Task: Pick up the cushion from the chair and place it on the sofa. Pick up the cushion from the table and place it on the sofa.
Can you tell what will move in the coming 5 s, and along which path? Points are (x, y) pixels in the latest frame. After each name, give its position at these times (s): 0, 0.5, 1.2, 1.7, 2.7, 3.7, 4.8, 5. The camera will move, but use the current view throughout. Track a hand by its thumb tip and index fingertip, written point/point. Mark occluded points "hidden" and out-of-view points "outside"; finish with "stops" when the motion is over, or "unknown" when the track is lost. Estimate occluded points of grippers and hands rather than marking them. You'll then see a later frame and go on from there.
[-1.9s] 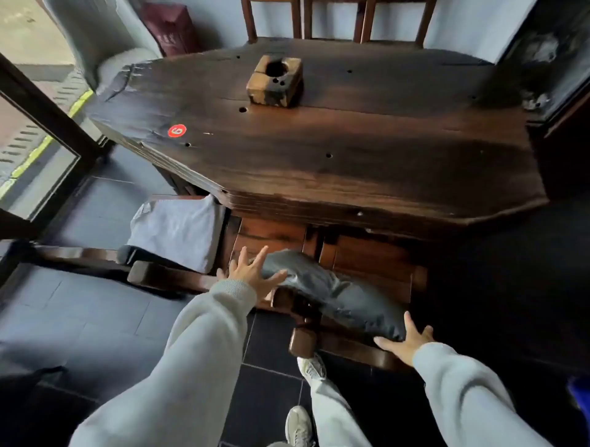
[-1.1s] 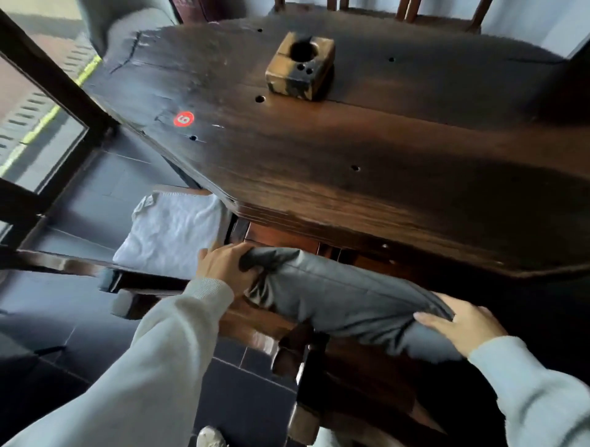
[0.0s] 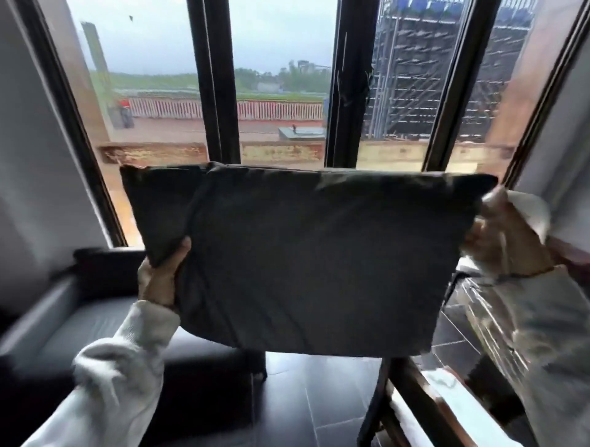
large dark gray cushion: (312, 260) (202, 234) (178, 236) (174, 255) (207, 266) (226, 262) stops
left hand: (190, 240)/(187, 236) (113, 221)/(105, 224) (108, 214)/(101, 221) (124, 231)/(123, 242) (167, 242)/(156, 243) (95, 256)/(82, 256) unknown
right hand: (468, 187)/(440, 200) (260, 203)/(282, 193) (209, 208)/(224, 203) (207, 231)/(212, 242) (233, 241)/(246, 239) (115, 245)/(125, 246) unknown

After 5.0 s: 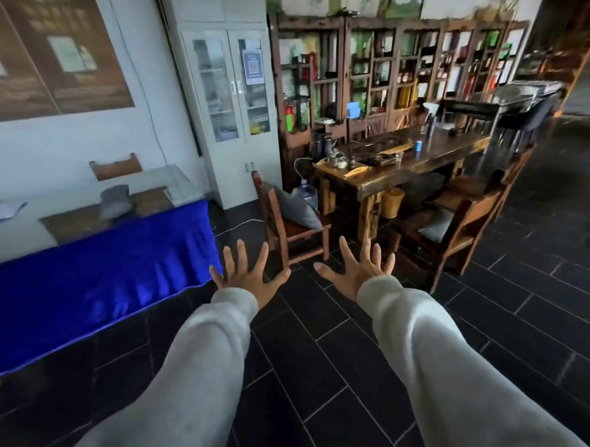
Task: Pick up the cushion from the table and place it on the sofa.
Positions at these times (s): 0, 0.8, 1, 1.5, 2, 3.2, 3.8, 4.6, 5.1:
small oblong gray cushion: (115, 202) (115, 202) (115, 202) (115, 202) (115, 202) (108, 205) (39, 292) outside outside
left hand: (288, 268)/(263, 242) (228, 196)/(210, 189) (223, 192)/(206, 188) (211, 177)/(191, 176) (155, 187)/(135, 190) (106, 210)/(103, 227) (44, 296)/(60, 328) outside outside
right hand: (315, 263)/(341, 236) (248, 196)/(263, 182) (242, 190)/(256, 180) (227, 171)/(235, 165) (181, 177)/(186, 171) (93, 196)/(108, 195) (10, 271)/outside outside unknown

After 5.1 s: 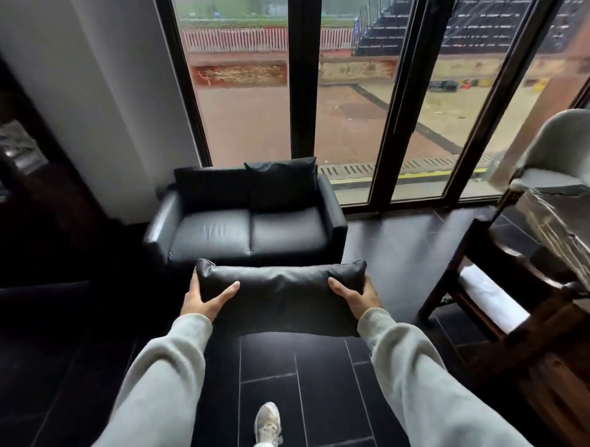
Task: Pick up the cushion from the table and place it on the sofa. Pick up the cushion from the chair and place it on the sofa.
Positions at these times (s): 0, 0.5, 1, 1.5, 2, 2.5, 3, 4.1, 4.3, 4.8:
small oblong gray cushion: (281, 298) (276, 198) (292, 170) (312, 178) (317, 194) (319, 197) (309, 167) hidden hidden hidden
left hand: (240, 284)/(201, 267) (248, 181)/(227, 171) (275, 152)/(259, 146) (307, 166)/(300, 165) (314, 191)/(313, 187) (318, 195)/(317, 190) (337, 192)/(355, 186) unknown
right hand: (330, 280)/(345, 275) (307, 195)/(320, 199) (327, 169)/(324, 181) (323, 201)/(325, 201) (325, 213)/(327, 218) (326, 215)/(331, 225) (341, 197)/(358, 209) unknown

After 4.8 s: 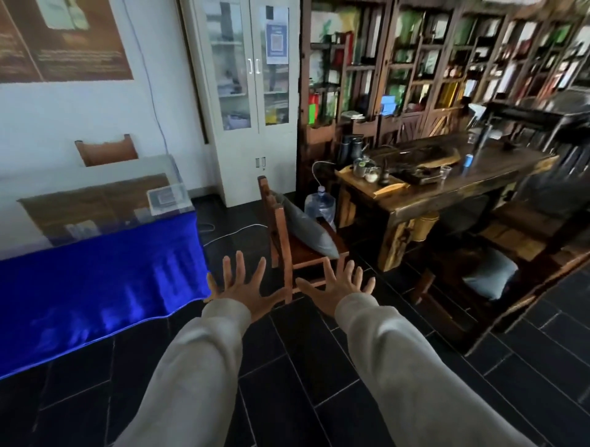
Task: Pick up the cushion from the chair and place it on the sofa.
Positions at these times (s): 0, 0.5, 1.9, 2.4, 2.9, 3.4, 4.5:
large dark gray cushion: (307, 228) (307, 228) (302, 225) (312, 218) (317, 244) (333, 325) hidden
left hand: (291, 286)/(262, 256) (296, 218)/(274, 201) (275, 207)/(291, 201) (297, 195)/(304, 195) (322, 200)/(345, 201) (374, 257)/(389, 270) unknown
right hand: (298, 279)/(328, 257) (310, 210)/(330, 199) (302, 229)/(318, 220) (321, 213)/(325, 217) unknown

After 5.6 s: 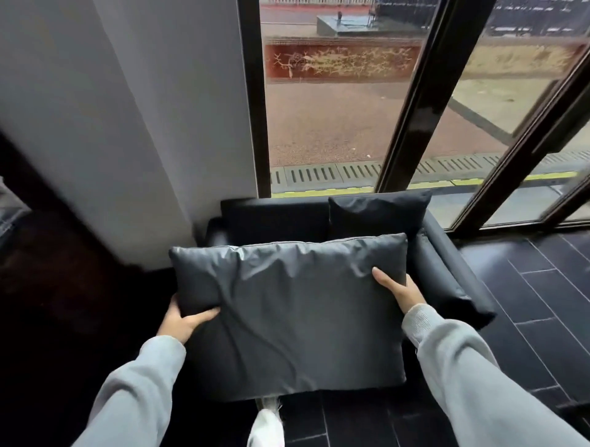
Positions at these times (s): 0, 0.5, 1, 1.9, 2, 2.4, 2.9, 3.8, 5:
large dark gray cushion: (295, 315) (282, 265) (284, 229) (280, 230) (285, 226) stops
left hand: (218, 311)/(196, 290) (230, 234)/(219, 236) (239, 215)/(229, 216) (265, 228)/(245, 218) (266, 229)/(252, 213) (199, 239)/(167, 229) unknown
right hand: (371, 271)/(375, 271) (327, 234)/(334, 244) (319, 214)/(327, 211) (305, 224)/(328, 221) (295, 226)/(318, 216) (207, 239)/(208, 216) unknown

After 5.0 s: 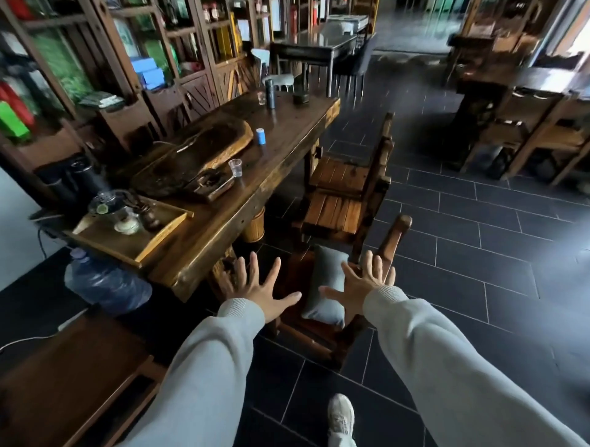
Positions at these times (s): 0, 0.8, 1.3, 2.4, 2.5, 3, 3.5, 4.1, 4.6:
small oblong gray cushion: (327, 286) (327, 286) (328, 283) (294, 331) (293, 360) outside hidden hidden hidden
left hand: (299, 291)/(275, 257) (319, 248)/(311, 239) (339, 249)/(336, 245) (316, 283)/(307, 282) (315, 309)/(309, 304) outside outside unknown
right hand: (319, 286)/(343, 259) (333, 252)/(349, 255) (330, 296)/(345, 314) (322, 369)/(314, 399) (319, 410)/(302, 437) outside unknown

